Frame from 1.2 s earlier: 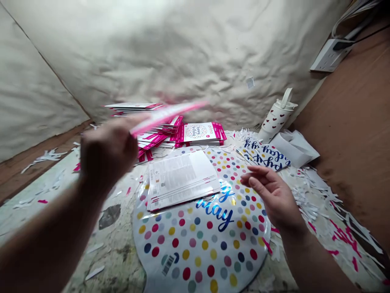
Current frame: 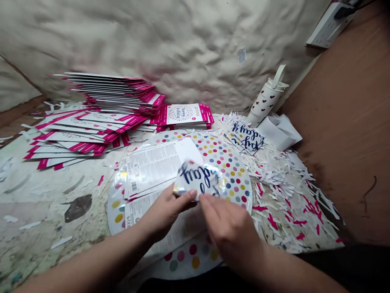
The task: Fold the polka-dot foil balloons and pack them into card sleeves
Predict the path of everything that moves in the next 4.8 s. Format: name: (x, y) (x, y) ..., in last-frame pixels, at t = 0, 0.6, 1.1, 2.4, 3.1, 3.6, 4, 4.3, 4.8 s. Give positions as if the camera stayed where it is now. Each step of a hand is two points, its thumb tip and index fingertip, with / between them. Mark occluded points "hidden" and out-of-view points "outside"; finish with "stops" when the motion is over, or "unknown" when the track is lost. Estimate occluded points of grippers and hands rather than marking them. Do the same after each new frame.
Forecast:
pink and white card sleeve: (168, 228) (179, 254) (179, 255) (182, 250) (183, 252) (181, 249) (217, 179) (210, 203) (214, 249)
folded polka-dot foil balloon: (200, 180) (239, 202) (237, 219) (226, 209) (225, 214) hidden hidden hidden hidden
left hand: (195, 195)/(199, 185) (192, 219)/(204, 217) (208, 226)/(209, 223) (209, 224)/(207, 224) (206, 221)/(211, 222) (202, 213)/(206, 214) unknown
right hand: (219, 200)/(209, 186) (246, 201)/(246, 202) (239, 216)/(239, 215) (226, 205)/(234, 199) (217, 206)/(219, 202) (214, 211)/(210, 204) (234, 213)/(227, 191) (217, 228)/(217, 194) (224, 191)/(218, 190)

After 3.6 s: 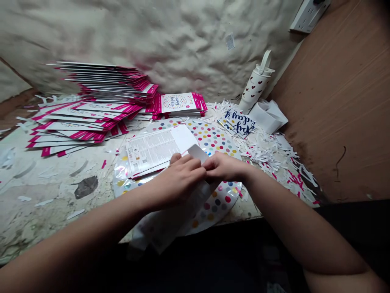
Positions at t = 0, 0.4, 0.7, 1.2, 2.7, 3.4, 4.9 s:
pink and white card sleeve: (180, 203) (205, 140) (201, 160) (207, 200) (203, 153) (196, 174) (193, 163)
right hand: (206, 177)/(203, 172) (219, 166)/(215, 154) (207, 180)/(207, 158) (214, 160)/(209, 161) (232, 159)/(232, 148) (211, 208)/(201, 199) (198, 185)/(193, 186)

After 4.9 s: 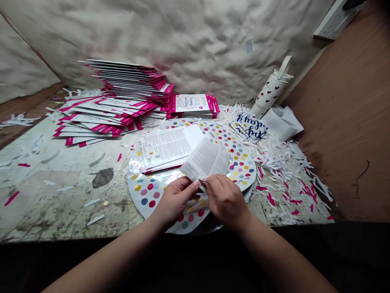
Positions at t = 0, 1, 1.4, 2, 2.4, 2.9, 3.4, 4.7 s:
pink and white card sleeve: (206, 163) (118, 49) (120, 61) stops
pink and white card sleeve: (171, 146) (171, 146) (174, 144) (192, 173) (184, 165) (186, 197) (189, 203) (223, 168)
folded polka-dot foil balloon: (250, 128) (250, 128) (250, 128) (248, 119) (224, 180) (236, 173) (233, 184) hidden
left hand: (201, 183)/(202, 185) (97, 38)/(95, 32) (186, 144)/(183, 132) (209, 154)/(209, 149) (206, 173)/(212, 178) (207, 190)/(208, 189) (214, 193)/(213, 190) (215, 169)/(220, 160)
right hand: (210, 185)/(205, 186) (227, 215)/(221, 213) (239, 142)/(238, 143) (240, 137)/(235, 127) (238, 180)/(229, 167) (243, 174)/(242, 171) (236, 185)/(233, 181) (235, 176)/(237, 152)

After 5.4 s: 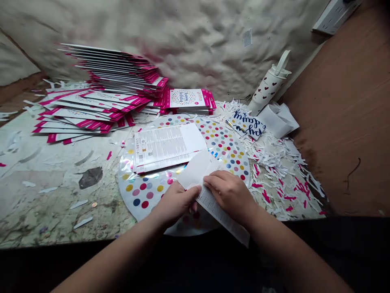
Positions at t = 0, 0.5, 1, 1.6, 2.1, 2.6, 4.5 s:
pink and white card sleeve: (213, 194) (213, 194) (214, 185) (207, 180) (213, 173) (218, 170) (108, 49)
folded polka-dot foil balloon: (247, 126) (247, 126) (247, 126) (247, 126) (247, 126) (247, 126) (247, 114)
left hand: (203, 188)/(197, 207) (204, 191)/(201, 209) (203, 186)/(204, 202) (183, 212)/(191, 209) (200, 194)/(193, 190) (204, 196)/(200, 206) unknown
right hand: (209, 184)/(205, 187) (211, 188)/(208, 193) (240, 175)/(241, 157) (216, 213)/(204, 206) (219, 199)/(216, 196) (221, 200)/(212, 189) (242, 132)/(241, 125)

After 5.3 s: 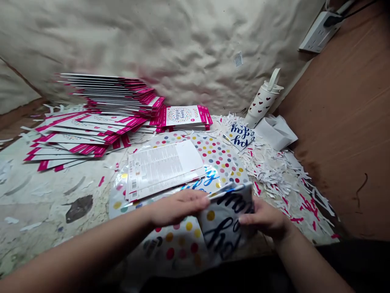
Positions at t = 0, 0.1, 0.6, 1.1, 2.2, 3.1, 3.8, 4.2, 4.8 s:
pink and white card sleeve: (165, 167) (165, 166) (194, 241) (188, 251) (184, 257) (217, 209) (215, 226) (218, 230) (209, 195)
folded polka-dot foil balloon: (227, 221) (228, 218) (237, 195) (263, 208) (230, 212) (215, 191) hidden hidden hidden
left hand: (206, 193)/(206, 204) (187, 186)/(189, 178) (204, 252)/(197, 238) (215, 239)/(220, 235) (218, 227)/(217, 228) unknown
right hand: (240, 215)/(228, 195) (243, 211)/(232, 203) (243, 196)/(243, 193) (263, 216)/(262, 206) (235, 208)/(240, 203) (230, 209)/(232, 182) (212, 214)/(205, 214) (211, 214)/(206, 216) (229, 215)/(226, 185)

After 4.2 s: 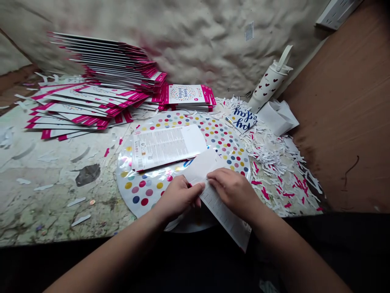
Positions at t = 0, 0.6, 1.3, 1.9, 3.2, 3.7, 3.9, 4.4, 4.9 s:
pink and white card sleeve: (218, 195) (211, 167) (203, 183) (204, 170) (210, 171) (215, 138) (109, 12) (100, 32) (100, 32)
folded polka-dot foil balloon: (243, 120) (243, 120) (243, 120) (243, 120) (243, 120) (243, 120) (243, 120) (242, 114) (224, 127)
left hand: (207, 185)/(201, 202) (206, 177)/(207, 190) (183, 213)/(200, 194) (196, 199)/(191, 200) (194, 178)/(191, 185) (172, 137)/(181, 116) (80, 23)/(88, 3) (154, 62)/(163, 61) (221, 123)/(221, 125)
right hand: (213, 181)/(208, 183) (229, 183)/(228, 157) (228, 182)/(220, 182) (218, 199)/(215, 198) (219, 181)/(212, 180) (245, 138)/(245, 124) (228, 136)/(230, 122) (236, 127)/(236, 126) (230, 139)/(228, 139)

